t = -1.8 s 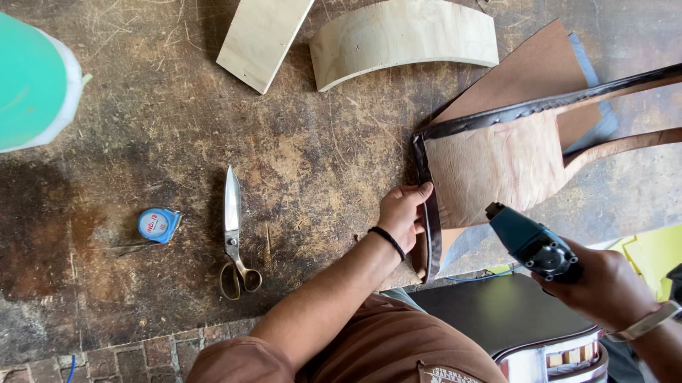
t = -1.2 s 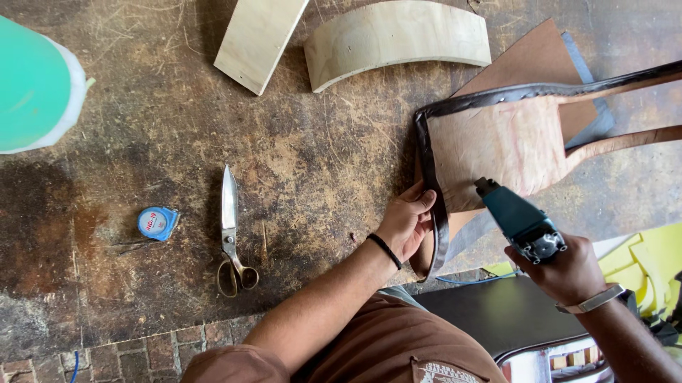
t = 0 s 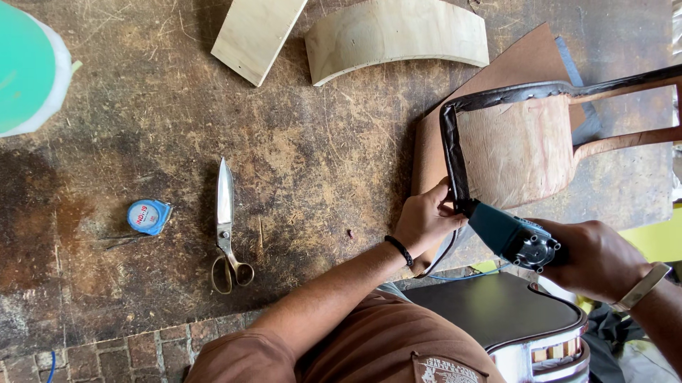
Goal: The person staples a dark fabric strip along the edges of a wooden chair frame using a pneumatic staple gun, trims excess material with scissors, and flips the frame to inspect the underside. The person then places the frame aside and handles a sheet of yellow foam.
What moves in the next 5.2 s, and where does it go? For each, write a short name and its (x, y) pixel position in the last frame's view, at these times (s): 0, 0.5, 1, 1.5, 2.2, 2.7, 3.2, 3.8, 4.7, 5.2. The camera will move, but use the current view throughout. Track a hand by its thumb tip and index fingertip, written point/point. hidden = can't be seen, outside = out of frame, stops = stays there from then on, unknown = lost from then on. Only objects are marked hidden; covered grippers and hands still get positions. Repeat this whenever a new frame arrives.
wooden chair frame: (527, 144) (531, 146) (531, 149) (571, 149) (612, 151) (593, 149) (577, 145) (578, 149) (582, 142) (576, 146)
blue pneumatic staple gun: (517, 237) (515, 216) (592, 250) (500, 214) (565, 261) (565, 261) (565, 261) (565, 261) (666, 315) (585, 317)
dark fabric strip: (458, 197) (461, 198) (457, 200) (436, 217) (473, 213) (472, 209) (468, 209) (474, 216) (485, 211) (489, 218)
left hand: (465, 218)/(458, 203) (474, 224)/(464, 177) (466, 222)/(449, 212) (442, 211)/(445, 191) (464, 210)/(464, 203) (462, 213)/(459, 204) (440, 207)/(456, 209) (445, 218)/(464, 215) (453, 212)/(472, 209) (456, 218)/(478, 216)
right hand: (533, 266)/(519, 227) (525, 250)/(515, 209) (556, 275)/(570, 258) (466, 219)/(476, 191) (505, 233)/(511, 219) (495, 216)/(509, 209) (487, 210)/(512, 187) (518, 209)/(524, 206) (522, 302)/(524, 291) (464, 311)/(471, 302)

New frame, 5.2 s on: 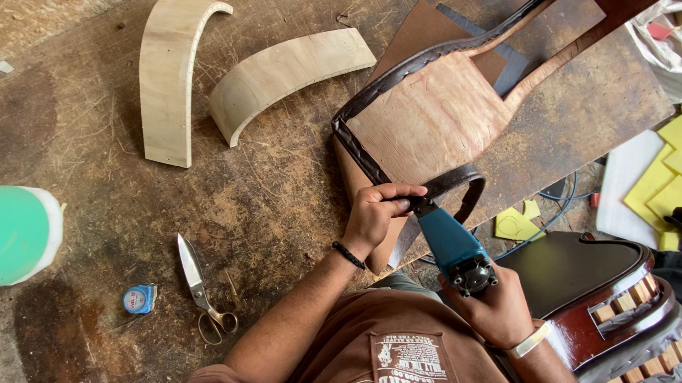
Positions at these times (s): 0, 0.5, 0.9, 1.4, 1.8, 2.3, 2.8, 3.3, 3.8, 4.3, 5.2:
wooden chair frame: (469, 90) (471, 88) (468, 89) (465, 90) (467, 91) (469, 90) (456, 89) (485, 90) (481, 87) (461, 107) (421, 200)
blue pneumatic staple gun: (456, 250) (459, 243) (455, 246) (452, 244) (462, 241) (462, 245) (535, 207) (534, 146) (521, 149) stops
dark fabric strip: (432, 188) (437, 188) (439, 186) (436, 189) (442, 186) (444, 186) (406, 188) (376, 206) (386, 212) (384, 220) (343, 147)
left hand: (402, 202)/(421, 191) (418, 204)/(411, 159) (420, 206)/(407, 152) (415, 202)/(404, 152) (418, 201)/(407, 151) (420, 204)/(406, 151) (381, 199)/(363, 163) (340, 213)/(340, 213) (365, 201)/(370, 200) (358, 200)/(368, 199) (377, 305)/(371, 275)
right hand: (443, 284)/(452, 273) (448, 283)/(456, 280) (451, 287)/(460, 282) (447, 282)/(460, 284) (448, 282)/(456, 279) (447, 283)/(455, 278) (525, 225)/(531, 216) (517, 169)/(526, 137) (470, 70)/(454, 46) (466, 73)/(468, 63) (518, 30)/(525, 27)

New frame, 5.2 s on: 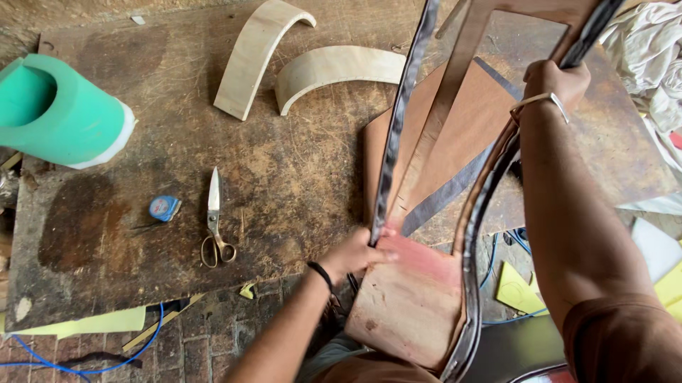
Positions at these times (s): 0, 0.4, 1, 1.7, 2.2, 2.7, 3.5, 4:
wooden chair frame: (448, 181) (404, 153) (367, 199) (442, 173) (434, 173) (430, 165) (415, 155) (465, 132)
blue pneumatic staple gun: (547, 190) (547, 190) (547, 190) (547, 190) (547, 190) (547, 190) (547, 190) (541, 178)
dark fabric strip: (396, 122) (385, 78) (368, 133) (428, 115) (475, 92) (404, 112) (471, 62) (500, 81)
left hand: (394, 255)/(393, 238) (294, 182)/(295, 177) (285, 207)/(284, 201) (320, 172)/(320, 177) (308, 237)/(312, 244) (280, 251)/(275, 244) (457, 79)/(454, 75) (499, 71)/(492, 76)
right hand: (541, 70)/(547, 68) (471, 125)/(478, 131) (423, 178)/(422, 183) (532, 132)/(511, 144) (525, 132)/(505, 144) (495, 132)/(479, 145) (469, 165)/(472, 178) (537, 202)/(554, 187)

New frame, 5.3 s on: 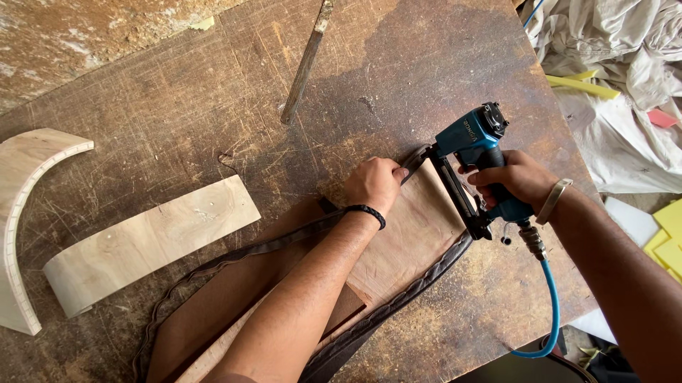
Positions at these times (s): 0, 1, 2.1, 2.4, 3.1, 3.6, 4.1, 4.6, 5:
wooden chair frame: (357, 277) (351, 292) (298, 325) (299, 324) (288, 329) (294, 326) (296, 319) (306, 312) (307, 308)
blue pneumatic staple gun: (477, 160) (461, 185) (411, 223) (408, 225) (383, 242) (357, 265) (340, 278) (328, 280) (314, 295)
dark fabric strip: (320, 226) (302, 252) (270, 268) (265, 275) (249, 293) (239, 304) (235, 309) (287, 281) (219, 339)
left hand: (405, 169)/(397, 174) (381, 196)/(377, 199) (351, 224)/(347, 223) (329, 237)/(330, 239) (303, 257)/(305, 266) (284, 273)/(284, 279) (286, 279)/(285, 279) (277, 289)/(269, 287) (275, 292)/(264, 285)
right hand: (471, 180)/(476, 179) (453, 215)/(461, 212) (406, 258)/(417, 251) (401, 258)/(414, 250) (373, 279)/(384, 269) (346, 300)/(359, 290) (329, 314)/(342, 298) (321, 316)/(332, 298) (305, 330)/(315, 310)

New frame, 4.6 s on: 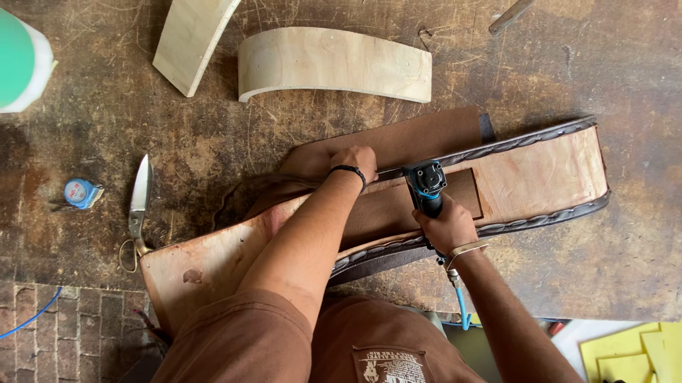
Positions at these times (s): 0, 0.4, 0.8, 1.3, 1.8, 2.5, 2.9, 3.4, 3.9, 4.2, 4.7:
wooden chair frame: (378, 213) (380, 211) (384, 210) (383, 207) (388, 207) (417, 192) (369, 131) (339, 150) (358, 123) (361, 112) (347, 107)
blue pneumatic staple gun: (427, 191) (413, 196) (403, 198) (450, 231) (461, 280) (453, 274) stops
dark fabric strip: (389, 173) (301, 191) (293, 192) (292, 191) (362, 181) (370, 165) (301, 131) (274, 164) (312, 117) (306, 117) (293, 111)
curved plywood piece: (335, 62) (335, 62) (335, 62) (335, 62) (335, 62) (335, 62) (335, 62) (335, 62) (335, 62) (335, 62) (337, 37)
left hand: (378, 175)/(367, 171) (374, 177)/(362, 168) (367, 182)/(346, 165) (364, 180)/(345, 166) (336, 194)/(328, 176) (273, 244)/(247, 219) (321, 238)/(293, 224) (291, 194)/(280, 173) (313, 129)/(309, 133) (307, 129)/(304, 133) (299, 125)/(296, 131)
right hand: (418, 213)/(431, 205) (403, 216)/(416, 205) (394, 221)/(403, 217) (442, 261)/(454, 239) (449, 299)/(461, 277) (516, 195)/(543, 182) (503, 44)/outside (408, 83)/(434, 33) (394, 109)/(412, 79) (387, 126)/(398, 101) (399, 67)/(385, 70)

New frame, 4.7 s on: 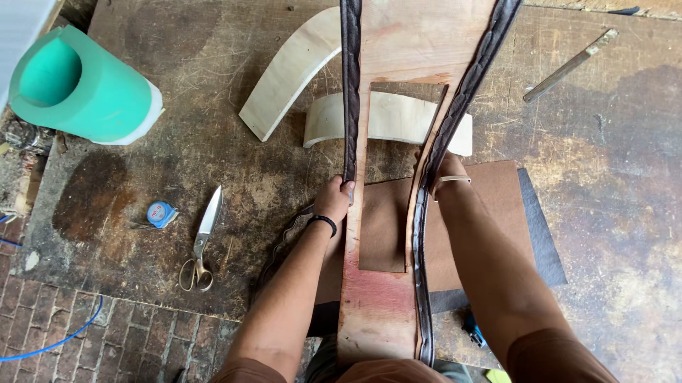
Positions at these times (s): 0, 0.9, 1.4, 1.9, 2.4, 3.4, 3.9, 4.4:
wooden chair frame: (394, 170) (402, 172) (404, 163) (401, 170) (412, 168) stops
blue pneumatic staple gun: (474, 328) (474, 328) (490, 331) (508, 332) (394, 214) (388, 210) (389, 215) (389, 220)
dark fabric strip: (348, 170) (357, 171) (357, 171) (360, 171) (366, 173) (365, 183) (368, 188) (366, 196)
curved plywood piece: (389, 119) (406, 134) stops
left hand: (353, 182)/(348, 187) (358, 180)/(352, 186) (353, 182)/(350, 177) (359, 178)/(354, 174) (363, 178)/(358, 179) (361, 189)/(360, 188) (363, 196)/(360, 200) (364, 204)/(360, 210)
right hand: (438, 144)/(426, 146) (441, 205)/(439, 201) (489, 318)/(522, 312) (496, 353)/(522, 321) (392, 239)/(392, 197) (404, 220)/(388, 193) (404, 226)/(394, 202) (402, 232)/(391, 206)

